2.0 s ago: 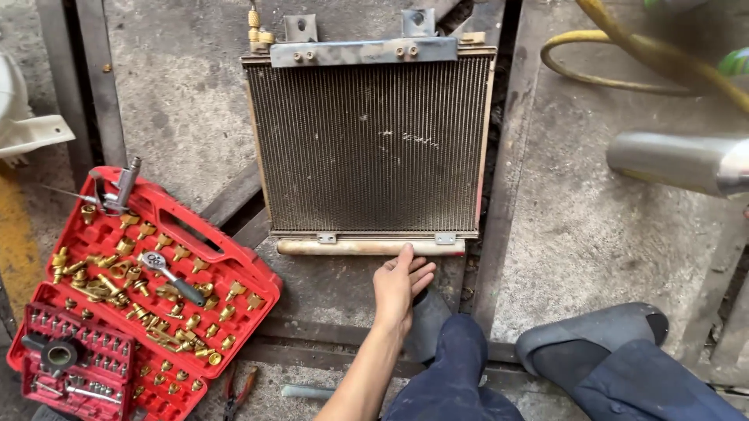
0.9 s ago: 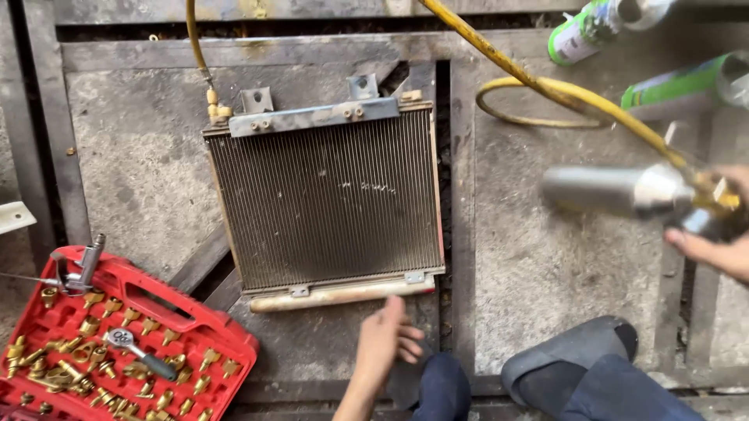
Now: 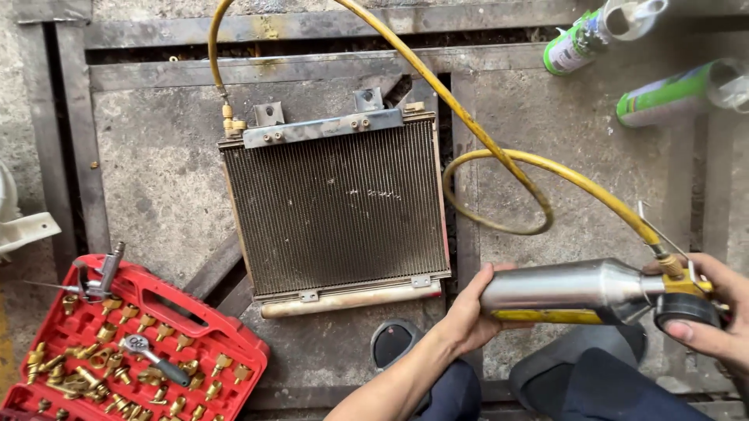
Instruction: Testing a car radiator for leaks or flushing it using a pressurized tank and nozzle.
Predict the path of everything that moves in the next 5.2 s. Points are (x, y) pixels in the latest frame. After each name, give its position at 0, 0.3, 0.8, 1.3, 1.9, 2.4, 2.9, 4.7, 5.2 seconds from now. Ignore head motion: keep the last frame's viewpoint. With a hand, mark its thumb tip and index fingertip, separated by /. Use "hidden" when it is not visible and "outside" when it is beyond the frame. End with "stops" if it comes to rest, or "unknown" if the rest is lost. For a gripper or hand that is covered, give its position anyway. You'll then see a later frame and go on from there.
steel flush canister with yellow label: (564, 294) (562, 304) (550, 304) (610, 300) (600, 267) (551, 303) (549, 307) (572, 196) (563, 193)
yellow hose with nozzle valve: (503, 156) (535, 129) (507, 171) (514, 154) (487, 160) (447, 183) (440, 190) (484, 67) (476, 80)
left hand: (483, 265)/(513, 264) (501, 329)/(491, 302) (520, 364)/(498, 297) (507, 306)/(498, 275) (495, 300)/(485, 277) (456, 264)/(517, 276) (482, 275)/(517, 286) unknown
right hand: (666, 327)/(661, 268) (697, 242)/(637, 230) (644, 231)/(609, 234) (690, 409)/(672, 343) (648, 374)/(670, 299) (639, 408)/(656, 338) (622, 399)/(628, 334) (610, 241)/(628, 180) unknown

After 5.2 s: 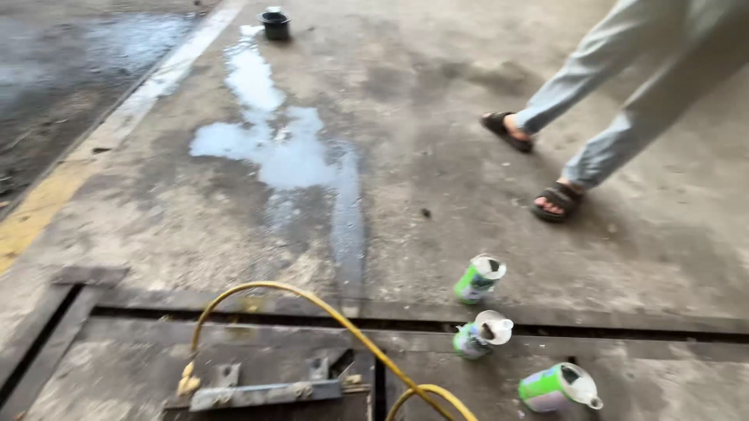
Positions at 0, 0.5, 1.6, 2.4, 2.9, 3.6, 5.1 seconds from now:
yellow hose with nozzle valve: (401, 355) (402, 360) (413, 339) (424, 343) (414, 351) (419, 345) (411, 373)

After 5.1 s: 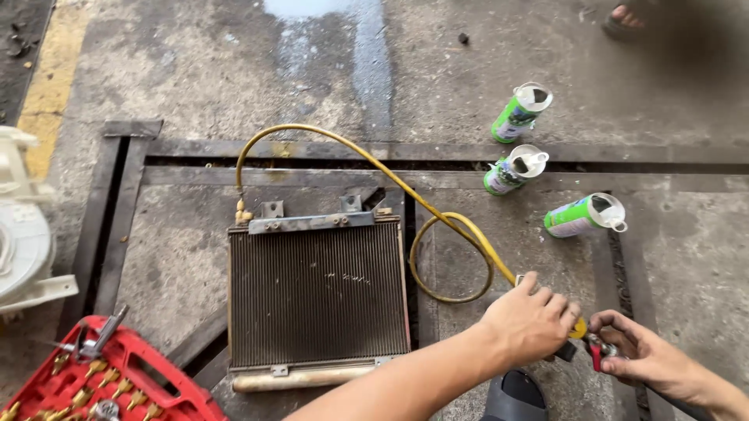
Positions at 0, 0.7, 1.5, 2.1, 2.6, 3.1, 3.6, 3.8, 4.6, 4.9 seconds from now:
steel flush canister with yellow label: hidden (513, 320) (455, 333) (455, 338) (470, 346) (445, 370) (444, 382) (456, 347) (453, 371) (450, 393)
yellow hose with nozzle valve: (440, 216) (445, 211) (405, 213) (394, 213) (391, 217) (373, 229) (363, 226) (379, 217) (374, 219) (365, 224)
left hand: (558, 331)/(572, 301) (500, 340)/(487, 293) (469, 376)/(454, 288) (498, 384)/(468, 281) (495, 382)/(455, 294) (473, 387)/(460, 315) (460, 349)/(460, 372) (475, 388)/(461, 311) (463, 370)/(454, 334) (454, 375)/(464, 372)
right hand: (599, 361)/(589, 330) (534, 349)/(555, 293) (511, 331)/(514, 274) (505, 362)/(505, 290) (519, 362)/(509, 288) (526, 368)/(504, 293) (543, 353)/(518, 283) (537, 351)/(523, 280) (557, 347)/(531, 279) (559, 351)/(527, 284)

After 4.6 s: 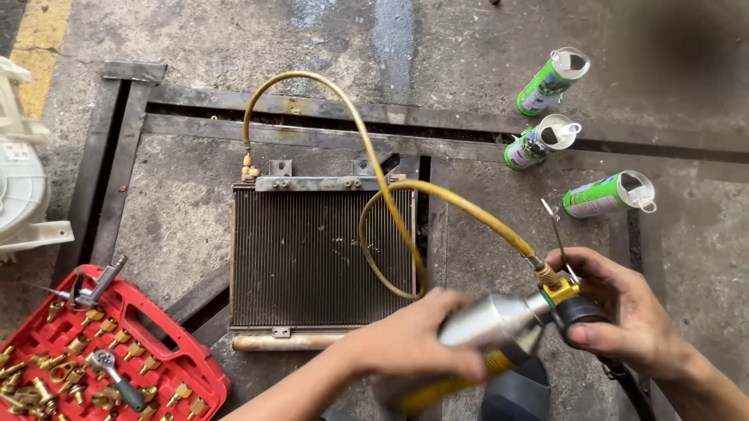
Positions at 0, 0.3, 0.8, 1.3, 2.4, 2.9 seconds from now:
steel flush canister with yellow label: (462, 351) (458, 373) (458, 361) (456, 357) stops
yellow hose with nozzle valve: (386, 191) (376, 195) (373, 203) (379, 197) (372, 191) (376, 190)
left hand: (476, 351)/(464, 313) (466, 356)/(472, 352) (467, 381)/(477, 349) (464, 401)/(462, 325) (459, 365)/(462, 335) (457, 356)/(458, 317)
right hand: (576, 332)/(550, 261) (578, 337)/(546, 266) (578, 346)/(544, 272) (569, 353)/(539, 273) (577, 322)/(542, 254) (583, 319)/(548, 254)

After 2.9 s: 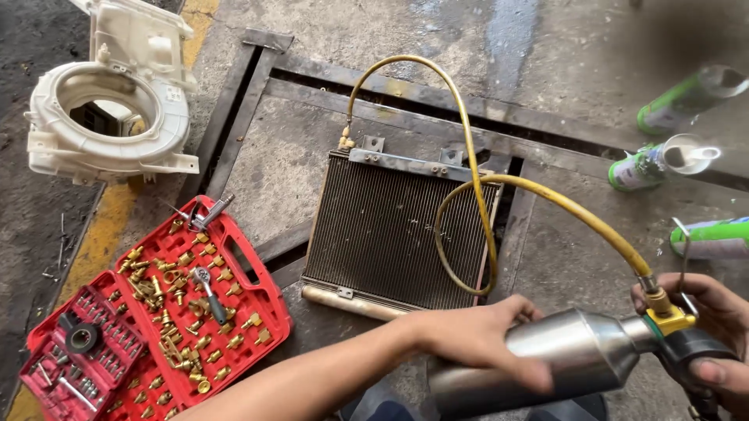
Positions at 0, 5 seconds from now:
yellow hose with nozzle valve: (476, 182) (564, 140)
left hand: (542, 358)/(541, 327) (407, 271)/(411, 216)
right hand: (697, 366)/(663, 287) (706, 279)/(716, 271)

